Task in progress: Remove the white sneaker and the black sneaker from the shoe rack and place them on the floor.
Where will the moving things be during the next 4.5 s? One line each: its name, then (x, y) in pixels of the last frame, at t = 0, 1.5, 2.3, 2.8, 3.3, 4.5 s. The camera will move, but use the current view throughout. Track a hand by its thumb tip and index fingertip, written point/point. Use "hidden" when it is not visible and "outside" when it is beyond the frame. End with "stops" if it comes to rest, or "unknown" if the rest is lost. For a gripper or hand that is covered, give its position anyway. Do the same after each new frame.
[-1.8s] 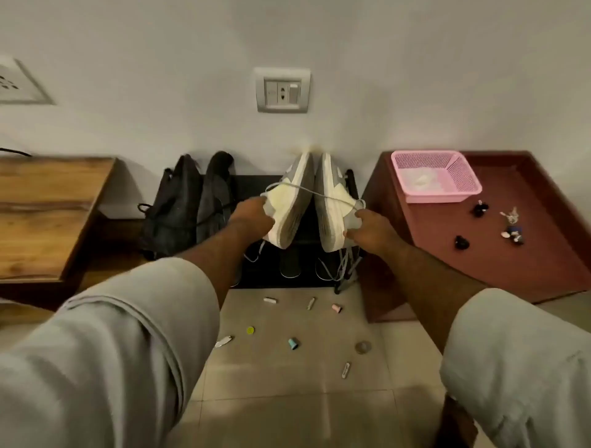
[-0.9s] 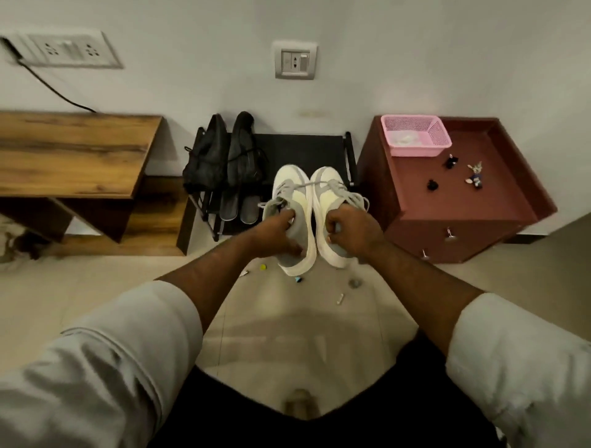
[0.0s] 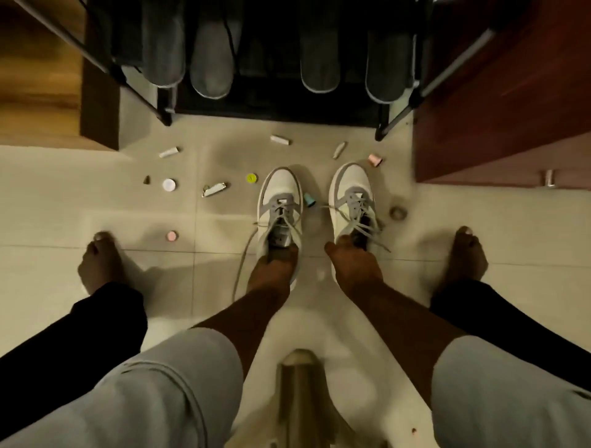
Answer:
white and grey sneaker: (280, 220) (309, 207) (309, 207) (309, 207) (309, 207) (304, 180)
white and grey sneaker: (353, 214) (359, 197) stops
black sneaker: outside outside outside outside (150, 208) (182, 179)
black sneaker: outside outside outside (137, 219) (238, 194) (241, 166)
left hand: (305, 265)/(292, 257) (152, 65)/(176, 18) outside (18, 412)/(18, 353) (163, 270)/(166, 263) (242, 183)/(239, 182)
right hand: (342, 260)/(331, 246) (284, 78)/(290, 68) outside (169, 402)/(139, 368) (249, 261)/(237, 245) (301, 195)/(300, 191)

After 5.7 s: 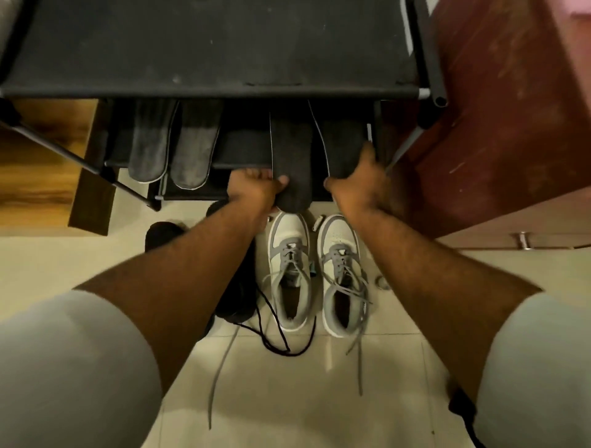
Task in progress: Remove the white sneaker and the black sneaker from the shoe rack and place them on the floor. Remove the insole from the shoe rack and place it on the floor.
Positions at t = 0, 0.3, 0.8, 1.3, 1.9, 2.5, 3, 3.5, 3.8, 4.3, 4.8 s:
dark grey insole: (292, 155) (269, 252) (264, 408) (265, 401) (265, 394) stops
dark grey insole: (342, 143) (326, 234) (312, 377) (313, 376) (318, 389) stops
worn grey insole: (151, 140) (151, 140) (151, 140) (151, 140) (151, 140) (151, 140) (146, 149) (303, 309) (376, 350) (377, 349) (378, 318)
worn grey insole: (197, 144) (197, 144) (197, 144) (197, 144) (197, 144) (197, 144) (209, 146) (362, 296) (415, 348) (407, 340) (403, 309)
left hand: (285, 180)/(280, 177) (272, 320)/(267, 317) outside outside (234, 361)/(229, 356) (146, 180)/(143, 185) (165, 191)/(164, 192) (336, 407)/(320, 378) (398, 437)/(379, 413) (390, 417)/(376, 403) (395, 383)/(385, 363)
right hand: (329, 179)/(361, 146) (319, 319)/(372, 272) outside/(350, 405) (323, 440)/(345, 398) (288, 372)/(298, 346) (190, 181)/(202, 189) (202, 193)/(201, 194) (388, 403)/(385, 400) (437, 431)/(435, 427) (412, 405)/(414, 402) (435, 397)/(436, 385)

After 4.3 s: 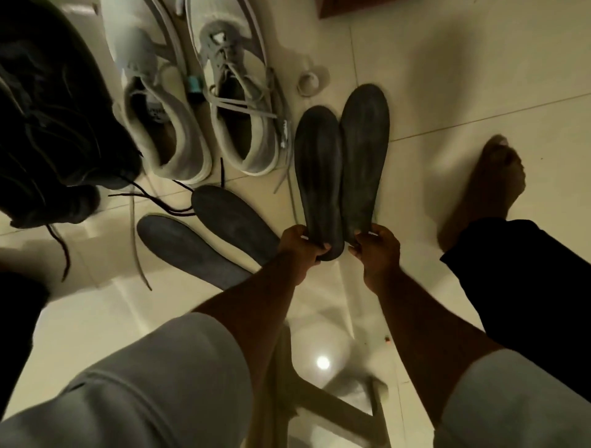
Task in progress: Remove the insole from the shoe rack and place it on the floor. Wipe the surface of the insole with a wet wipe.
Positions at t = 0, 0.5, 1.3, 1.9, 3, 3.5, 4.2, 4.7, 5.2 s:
dark grey insole: (192, 252) (192, 252) (192, 252) (192, 252) (192, 252) (192, 252) (192, 252) (198, 258) outside
worn grey insole: (319, 180) (328, 155) stops
worn grey insole: (364, 162) (367, 135) stops
white wet wipe: hidden hidden hidden hidden hidden hidden (4, 282) (166, 224) outside
left hand: (330, 246)/(317, 237) (307, 217)/(296, 197) unknown
right hand: (355, 230)/(360, 226) (362, 221)/(365, 206) unknown

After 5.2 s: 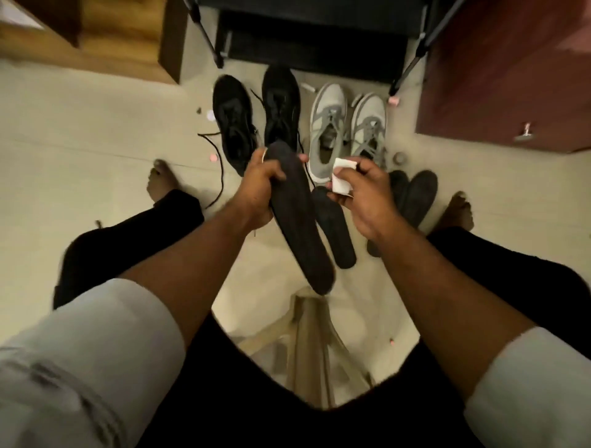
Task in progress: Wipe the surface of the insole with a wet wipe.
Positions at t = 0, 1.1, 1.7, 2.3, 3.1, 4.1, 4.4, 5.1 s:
dark grey insole: (299, 217) (314, 360) (312, 397) (306, 394) (304, 395) (308, 380) (314, 365) (313, 367)
white wet wipe: (344, 176) (331, 209) (311, 240) (329, 244) (331, 284) (331, 254) (342, 314) (343, 225)
left hand: (286, 178)/(290, 158) (278, 227)/(346, 253) (284, 250)/(351, 267) (283, 254)/(349, 271) (274, 245)/(329, 261) (271, 252)/(335, 294) (279, 241)/(352, 282) (283, 239)/(350, 270)
right hand: (335, 171)/(338, 162) (322, 211)/(318, 192) (319, 250)/(309, 223) (337, 263)/(330, 230) (337, 293)/(331, 263) (350, 267)/(331, 244) (358, 320)/(342, 299) (368, 231)/(350, 223)

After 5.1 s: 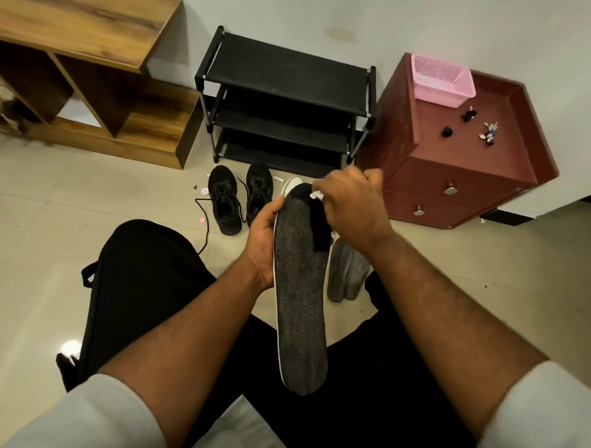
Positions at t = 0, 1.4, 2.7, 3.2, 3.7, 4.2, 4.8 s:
dark grey insole: (301, 288) (292, 278) (294, 282) (294, 283) (293, 282) (292, 279) (294, 275)
white wet wipe: (317, 195) (294, 246) (279, 212) (272, 228) (273, 245) (274, 250) (302, 220)
left hand: (286, 199)/(322, 211) (265, 195)/(305, 204) (272, 196)/(307, 206) (272, 197)/(303, 212) (268, 197)/(304, 212) (264, 194)/(300, 208) (266, 190)/(306, 205)
right hand: (330, 194)/(320, 194) (301, 244)/(293, 239) (283, 209)/(277, 208) (277, 225)/(269, 221) (278, 242)/(268, 238) (278, 245)/(265, 246) (300, 220)/(295, 211)

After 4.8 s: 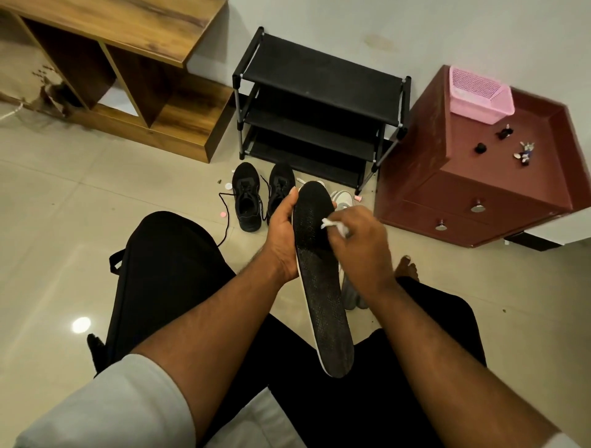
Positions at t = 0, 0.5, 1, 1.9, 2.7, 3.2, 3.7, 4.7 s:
dark grey insole: (321, 279) (319, 273) (316, 278) (322, 276) (323, 274) (327, 274) (326, 279) (330, 295)
white wet wipe: (333, 225) (317, 235) (304, 244) (314, 234) (334, 227) (332, 218) (305, 222) (312, 207)
left hand: (301, 192)/(340, 210) (298, 189)/(334, 206) (293, 195)/(327, 194) (298, 192)/(330, 196) (291, 194)/(327, 197) (294, 193)/(327, 189) (290, 190)/(322, 188) (309, 199)/(338, 208)
right hand: (332, 225)/(328, 216) (323, 239)/(317, 231) (309, 248)/(304, 238) (311, 231)/(308, 229) (327, 224)/(324, 224) (327, 213)/(325, 214) (303, 224)/(301, 220) (318, 208)/(310, 204)

